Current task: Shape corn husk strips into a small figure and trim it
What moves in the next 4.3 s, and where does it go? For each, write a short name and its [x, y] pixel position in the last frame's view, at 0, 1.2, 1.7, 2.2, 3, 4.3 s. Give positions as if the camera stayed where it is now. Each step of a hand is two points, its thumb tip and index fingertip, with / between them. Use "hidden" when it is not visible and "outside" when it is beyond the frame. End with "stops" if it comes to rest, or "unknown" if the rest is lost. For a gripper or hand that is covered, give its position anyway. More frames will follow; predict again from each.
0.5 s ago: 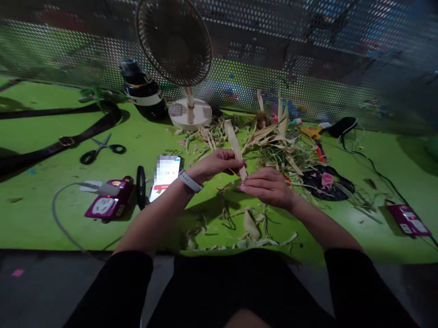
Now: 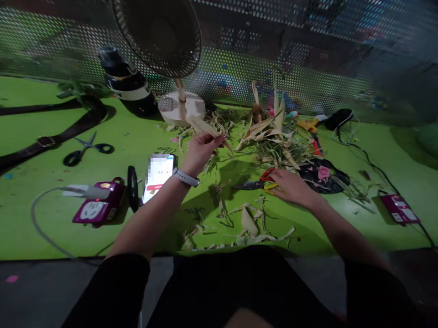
pale corn husk strip: [207, 129] [224, 168] [228, 170] [226, 157] [222, 132] [237, 124]
scissors with red and yellow handles: [260, 185] [270, 163] [269, 165] [268, 165] hidden [257, 172]
left hand: [225, 135]/[224, 139] [231, 149]/[235, 147] [234, 156]/[239, 153] unknown
right hand: [275, 186]/[267, 178] [270, 173]/[278, 162] [267, 174]/[275, 161] [267, 170]/[274, 160] [244, 164]/[233, 162] [236, 149]/[241, 144]

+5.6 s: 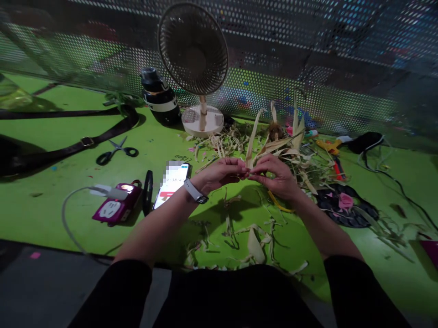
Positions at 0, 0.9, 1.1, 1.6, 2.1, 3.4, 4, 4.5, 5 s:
pale corn husk strip: [251, 144] [252, 148] [251, 147] [247, 142] [264, 142] [248, 147] [253, 146] stops
left hand: [248, 171]/[245, 169] [253, 173]/[249, 173] [252, 172]/[248, 173] [256, 170]/[251, 171] [253, 170]/[252, 166] [254, 171]/[251, 170] [255, 168]/[253, 166] [255, 173]/[252, 169] [257, 177]/[255, 170]
right hand: [251, 178]/[251, 173] [253, 176]/[255, 174] [254, 177]/[253, 176] [256, 173]/[258, 173] [256, 167]/[258, 168] [253, 178]/[253, 173] [255, 169]/[256, 168] [255, 169]/[258, 158] [256, 169]/[257, 153]

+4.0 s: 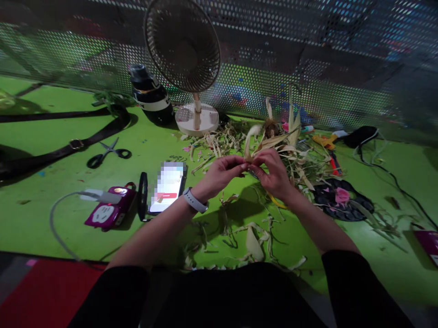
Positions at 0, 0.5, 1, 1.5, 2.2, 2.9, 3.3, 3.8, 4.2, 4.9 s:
pale corn husk strip: [248, 144] [250, 144] [252, 144] [252, 141] [242, 145] [232, 158] [236, 148] [237, 148] [239, 144] [244, 144]
left hand: [251, 167]/[249, 165] [251, 172]/[248, 168] [253, 176]/[251, 169] [248, 171]/[247, 167] [245, 169]/[241, 166] [222, 138]/[223, 148] [246, 174]/[241, 171] [246, 171]/[243, 168] [244, 168]/[242, 167] [248, 170]/[245, 168]
right hand: [251, 167]/[252, 166] [251, 167]/[254, 157] [252, 168]/[252, 152] [256, 160]/[257, 159] [249, 171]/[251, 176] [244, 177]/[249, 182] [248, 170]/[251, 178] [246, 166]/[251, 176] [252, 169]/[251, 165] [251, 167]/[251, 167]

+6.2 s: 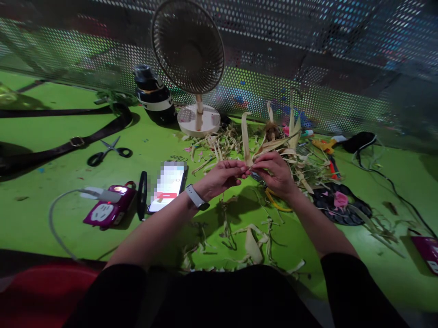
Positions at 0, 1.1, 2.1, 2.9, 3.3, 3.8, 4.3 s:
left hand: [249, 170]/[247, 169] [252, 168]/[251, 173] [251, 169]/[251, 170] [247, 164]/[245, 169] [245, 165]/[247, 172] [247, 168]/[249, 169] [253, 172]/[253, 176]

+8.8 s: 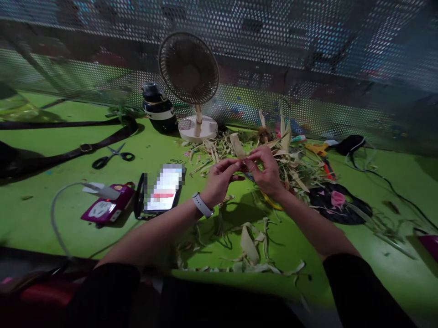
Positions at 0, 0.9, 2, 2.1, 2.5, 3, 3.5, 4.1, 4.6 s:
pale corn husk strip: [239, 149] [229, 158] [230, 167] [227, 166] [230, 169] [229, 172] [228, 170] [232, 172] [232, 174]
left hand: [243, 164]/[241, 164] [231, 170]/[231, 170] [233, 177]/[233, 179] [233, 176]/[232, 178] [232, 177]/[233, 181] [234, 180]/[236, 187] [231, 176]/[235, 183] stops
right hand: [247, 160]/[248, 162] [236, 173]/[234, 170] [235, 173]/[236, 173] [234, 176]/[233, 173] [235, 175]/[237, 176] [234, 174]/[239, 178] [234, 177]/[233, 174] [235, 181]/[235, 177] [234, 177]/[240, 179]

